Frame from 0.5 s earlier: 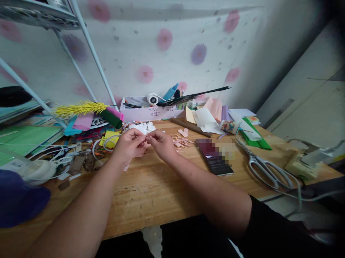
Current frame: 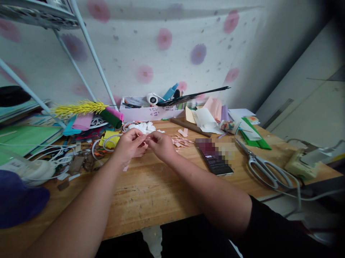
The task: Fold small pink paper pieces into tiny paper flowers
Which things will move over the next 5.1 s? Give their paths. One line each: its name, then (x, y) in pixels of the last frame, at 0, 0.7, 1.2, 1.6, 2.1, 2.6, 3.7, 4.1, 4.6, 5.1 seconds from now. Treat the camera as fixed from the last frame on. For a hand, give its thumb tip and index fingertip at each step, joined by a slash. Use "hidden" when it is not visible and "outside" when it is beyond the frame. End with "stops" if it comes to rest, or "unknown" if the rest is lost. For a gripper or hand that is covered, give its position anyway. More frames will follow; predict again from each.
left hand: (147, 137)/(145, 138) (146, 137)/(144, 139) (146, 137)/(146, 139) (146, 137)/(144, 142) (146, 140)/(145, 143) (145, 139)/(143, 141) (145, 140)/(146, 139) (146, 136)/(143, 146) (149, 142)/(147, 140) (145, 139)/(143, 148)

